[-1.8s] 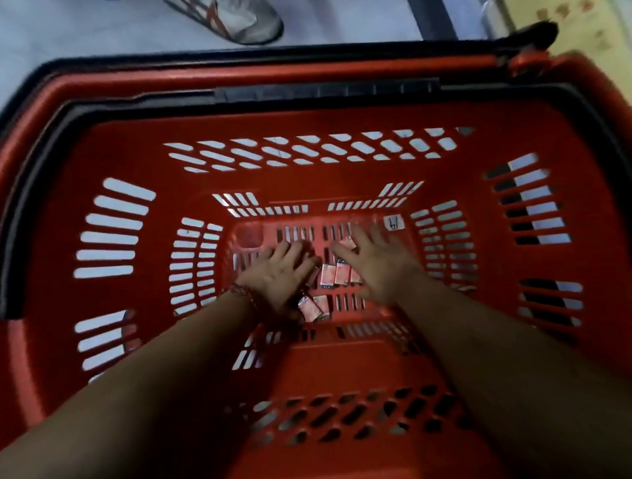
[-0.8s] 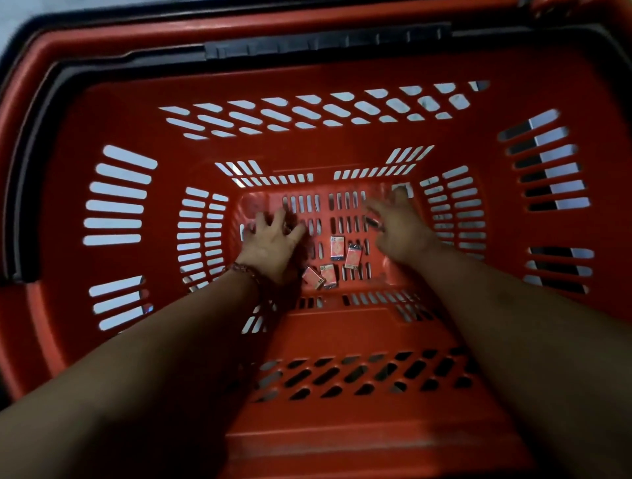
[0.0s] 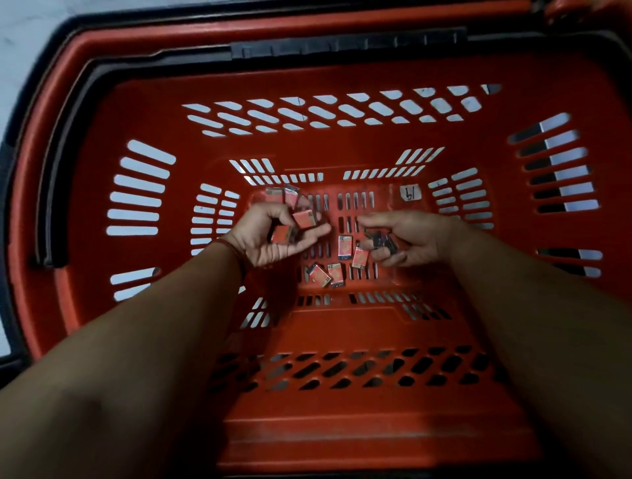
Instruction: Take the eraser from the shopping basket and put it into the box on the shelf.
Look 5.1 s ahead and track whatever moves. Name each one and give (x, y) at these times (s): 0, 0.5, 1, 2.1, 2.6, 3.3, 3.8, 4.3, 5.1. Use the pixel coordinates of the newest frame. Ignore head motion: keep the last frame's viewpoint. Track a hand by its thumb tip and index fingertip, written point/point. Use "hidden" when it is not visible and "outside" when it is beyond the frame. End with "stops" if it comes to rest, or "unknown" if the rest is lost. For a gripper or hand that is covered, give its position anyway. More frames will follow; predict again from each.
handful of red erasers: (293, 223) (292, 214) (303, 242) (306, 246) (317, 253) hidden hidden hidden hidden
handful of red erasers: (383, 243) (379, 258) (361, 252) (356, 248) hidden hidden hidden hidden (438, 183)
left hand: (295, 230)/(316, 211) (300, 242)/(318, 218) (316, 266)/(315, 257) (324, 275)/(313, 256) (329, 277)/(339, 257) (324, 271)/(336, 232) (321, 256)/(327, 224) (323, 257)/(325, 228) (357, 185)/(363, 159)
right hand: (356, 221)/(357, 231) (351, 251)/(340, 253) (353, 262)/(360, 230) (357, 268)/(357, 259) (363, 245)/(363, 247) (365, 256)/(347, 234) (355, 264)/(329, 251) (345, 267)/(322, 264) (427, 201)/(438, 192)

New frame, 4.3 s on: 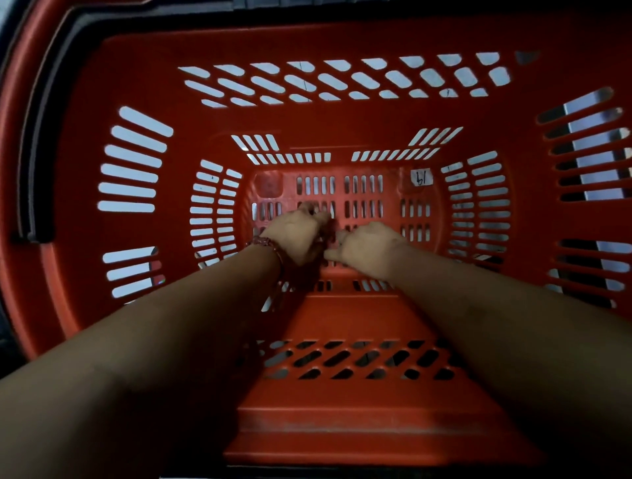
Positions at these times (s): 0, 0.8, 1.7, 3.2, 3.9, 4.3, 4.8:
left hand: (325, 241)/(328, 212) (363, 162)/(370, 133) unknown
right hand: (348, 252)/(324, 249) (439, 181)/(451, 171) unknown

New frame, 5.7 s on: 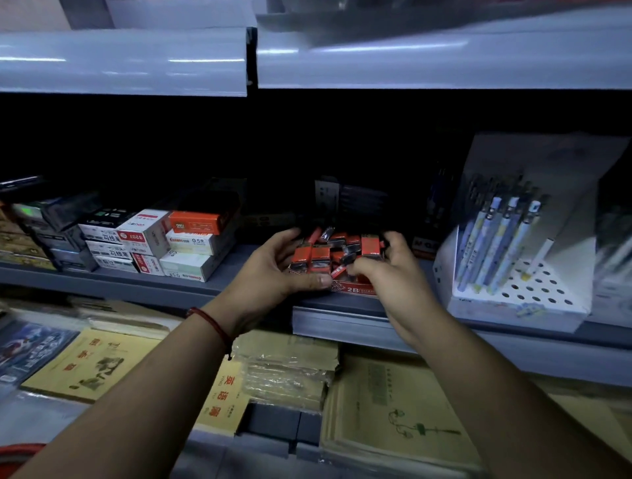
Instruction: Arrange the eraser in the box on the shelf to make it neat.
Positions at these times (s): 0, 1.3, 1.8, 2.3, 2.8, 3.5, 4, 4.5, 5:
red 2B cardboard eraser box: (336, 267) (333, 297) (327, 288) (329, 294) (335, 292) stops
red-sleeved black eraser: hidden hidden hidden (338, 273) (359, 238) (353, 247) (353, 247) hidden hidden
red-sleeved black eraser: (301, 257) (301, 257) (301, 257) (301, 295) (301, 291) (297, 276) (306, 261) hidden hidden
left hand: (327, 290)/(303, 234) (346, 325)/(313, 260) (336, 322)/(308, 254) (315, 326)/(311, 273) (292, 300)/(298, 281) (283, 263)/(288, 261) (300, 236)/(303, 240) (298, 247)/(306, 241) (298, 259)/(305, 247)
right hand: (344, 270)/(363, 238) (348, 292)/(340, 254) (323, 305)/(321, 260) (333, 282)/(330, 271) (373, 227)/(371, 244) (376, 232)/(380, 243) (363, 252)/(363, 243) (343, 274)/(351, 260) (302, 244)/(308, 239)

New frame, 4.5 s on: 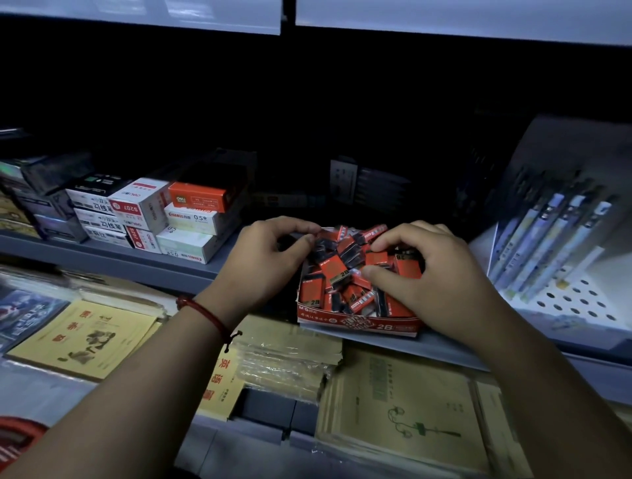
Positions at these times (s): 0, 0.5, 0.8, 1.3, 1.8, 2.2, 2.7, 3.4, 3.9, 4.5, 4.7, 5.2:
left hand: (311, 233)/(320, 227) (311, 246)/(319, 233) (311, 245)/(314, 222) (337, 245)/(344, 241) (337, 249)/(349, 245) (325, 250)/(343, 242) (294, 294)/(323, 261) (303, 284)/(313, 276) (342, 284)/(342, 263) (376, 298)/(348, 299) (374, 297)/(346, 305) (369, 292)/(346, 300)
right hand: (364, 268)/(372, 253) (318, 230)/(324, 225) (377, 220)/(351, 220) (407, 276)/(401, 251) (413, 222)/(427, 230) (408, 226)/(402, 228) (331, 290)/(324, 272) (364, 226)/(356, 230) (350, 278)/(365, 274) (385, 236)/(388, 245) (398, 232)/(391, 238) (382, 311)/(379, 299)

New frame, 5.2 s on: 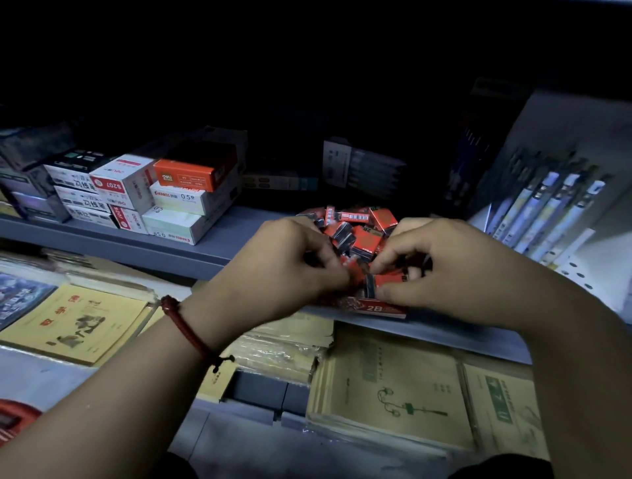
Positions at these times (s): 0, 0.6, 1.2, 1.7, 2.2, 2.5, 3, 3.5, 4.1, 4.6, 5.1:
red-sleeved black eraser: (353, 271) (328, 217) (325, 221) (330, 209) (327, 212) (327, 212) (327, 212) (327, 212) (327, 212) (327, 212) hidden
red-sleeved black eraser: (386, 283) (389, 205) (379, 213) stops
red-sleeved black eraser: hidden (305, 270) (305, 270) (305, 270) (305, 270) (303, 272) (297, 272) (264, 231) (273, 236) (281, 240) (322, 200)
left hand: (359, 272)/(337, 281) (325, 213)/(303, 234) (319, 232)/(313, 221) (328, 206)/(322, 203) (299, 247)/(307, 245) (301, 267)/(307, 260) (280, 268)/(281, 262) (252, 231)/(254, 220) (264, 234)/(265, 224) (273, 230)/(279, 230) (307, 199)/(302, 194)
right hand: (372, 292)/(370, 279) (396, 191)/(403, 198) (393, 205)/(398, 195) (390, 207)/(381, 206) (349, 236)/(340, 234) (317, 264)/(313, 244) (310, 273)/(312, 255) (307, 276)/(301, 246) (323, 298)/(305, 259) (308, 287)/(314, 272) (309, 296)/(308, 250)

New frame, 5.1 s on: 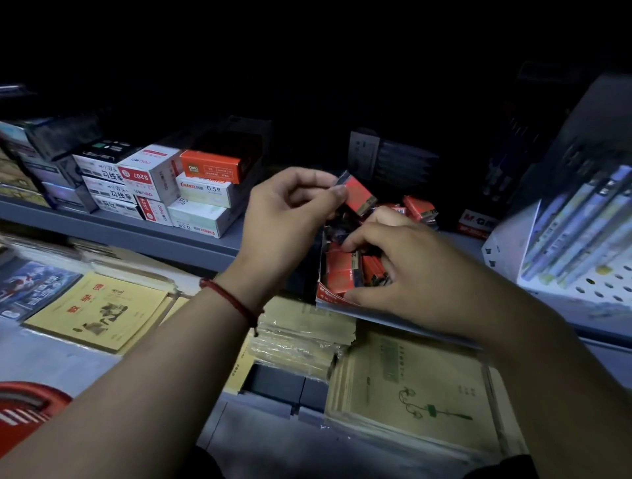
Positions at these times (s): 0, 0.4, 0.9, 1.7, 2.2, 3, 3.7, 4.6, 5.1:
red-sleeved black eraser: (355, 194) (369, 200) (368, 204) (368, 204) (368, 204) hidden hidden hidden hidden
red-sleeved black eraser: (344, 281) (345, 279) (351, 265) (394, 208) (391, 216) (395, 215) stops
red-sleeved black eraser: hidden hidden hidden (349, 275) (347, 274) (340, 226) (334, 269) (332, 276) (338, 271)
left hand: (338, 192)/(333, 187) (357, 194)/(347, 190) (312, 198)/(320, 197) (321, 250)/(352, 261) (364, 269)/(333, 273) (333, 228)/(336, 217) (325, 284)/(334, 253) (341, 304)/(338, 277) (356, 277)/(352, 273)
right hand: (340, 294)/(338, 246) (342, 294)/(343, 254) (355, 271)/(345, 265) (406, 192)/(420, 180) (386, 226)/(380, 232) (351, 229)/(354, 222) (336, 253)/(347, 258) (460, 252)/(440, 243) (458, 255)/(457, 234)

